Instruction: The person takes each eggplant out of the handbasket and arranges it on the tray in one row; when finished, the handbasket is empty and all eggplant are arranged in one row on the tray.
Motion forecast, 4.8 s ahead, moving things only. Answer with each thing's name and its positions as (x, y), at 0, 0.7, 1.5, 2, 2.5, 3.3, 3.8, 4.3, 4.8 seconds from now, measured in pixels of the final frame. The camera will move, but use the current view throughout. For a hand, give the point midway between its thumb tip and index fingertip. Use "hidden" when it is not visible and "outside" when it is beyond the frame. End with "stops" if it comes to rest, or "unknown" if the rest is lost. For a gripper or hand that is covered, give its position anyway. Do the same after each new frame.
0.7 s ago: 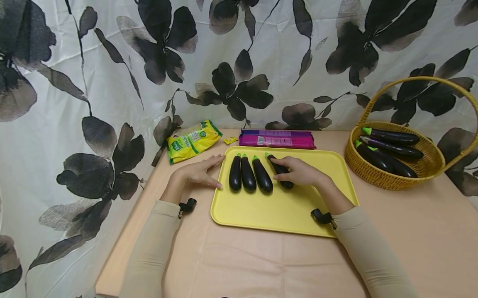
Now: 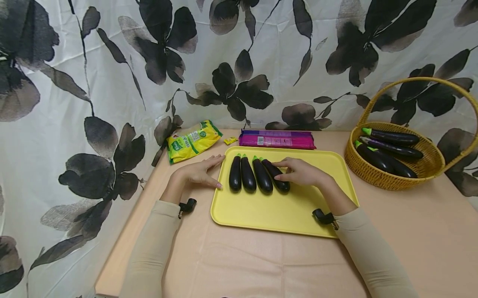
dark eggplant with green stem: (375, 158) (375, 158) (375, 158) (375, 158) (375, 158) (372, 158) (370, 155) (369, 152) (367, 149)
right hand: (273, 171) (271, 171) (315, 137) (353, 130) (374, 133) (368, 142) unknown

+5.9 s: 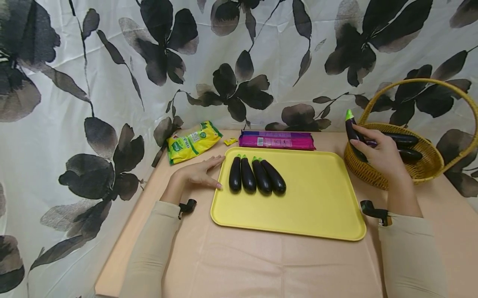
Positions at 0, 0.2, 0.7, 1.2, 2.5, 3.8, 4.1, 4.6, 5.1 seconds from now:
dark eggplant with green stem: (356, 139) (350, 139) (333, 143) (317, 150) (293, 172) (290, 178) stops
right hand: (354, 132) (347, 132) (329, 135) (311, 142) (285, 168) (282, 172) stops

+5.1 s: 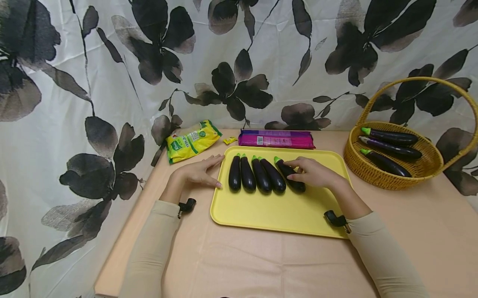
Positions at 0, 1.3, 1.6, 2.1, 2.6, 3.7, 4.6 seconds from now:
dark curved eggplant with green stem: (387, 164) (387, 164) (387, 164) (387, 164) (387, 164) (386, 169) (376, 154)
right hand: (285, 171) (328, 136) (352, 132) (374, 135) (378, 146) (376, 157) (371, 136)

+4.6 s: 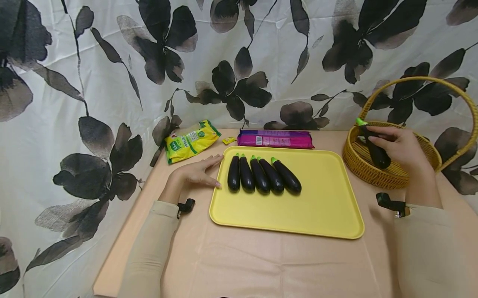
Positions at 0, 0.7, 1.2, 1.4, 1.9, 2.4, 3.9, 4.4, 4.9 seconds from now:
dark curved eggplant with green stem: (375, 147) (356, 147) (335, 154) (329, 156) (321, 162) (314, 170) (305, 180) stops
right hand: (370, 133) (353, 133) (329, 140) (322, 143) (312, 150) (303, 159) (294, 170) (297, 167) (321, 143)

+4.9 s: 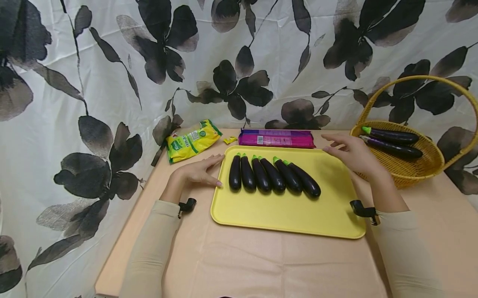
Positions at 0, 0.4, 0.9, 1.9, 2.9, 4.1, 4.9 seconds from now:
dark eggplant with green stem: (392, 136) (392, 136) (390, 134) (389, 136) (387, 152) (374, 140) (340, 151)
right hand: (323, 142) (359, 129) (385, 128) (383, 131) (386, 146) (368, 132) (335, 142)

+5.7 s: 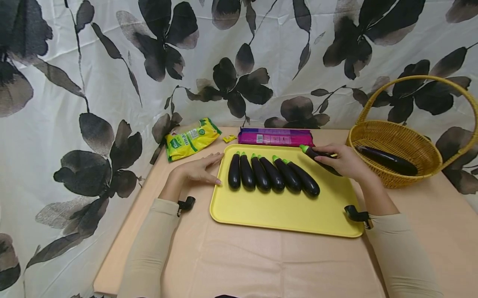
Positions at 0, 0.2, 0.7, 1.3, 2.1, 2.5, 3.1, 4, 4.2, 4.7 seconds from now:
dark eggplant with green stem: (323, 160) (320, 164) (317, 173) stops
right hand: (314, 153) (311, 157) (307, 166) (306, 166) (322, 146) (332, 138) (360, 130) (378, 147) (378, 151) (375, 151)

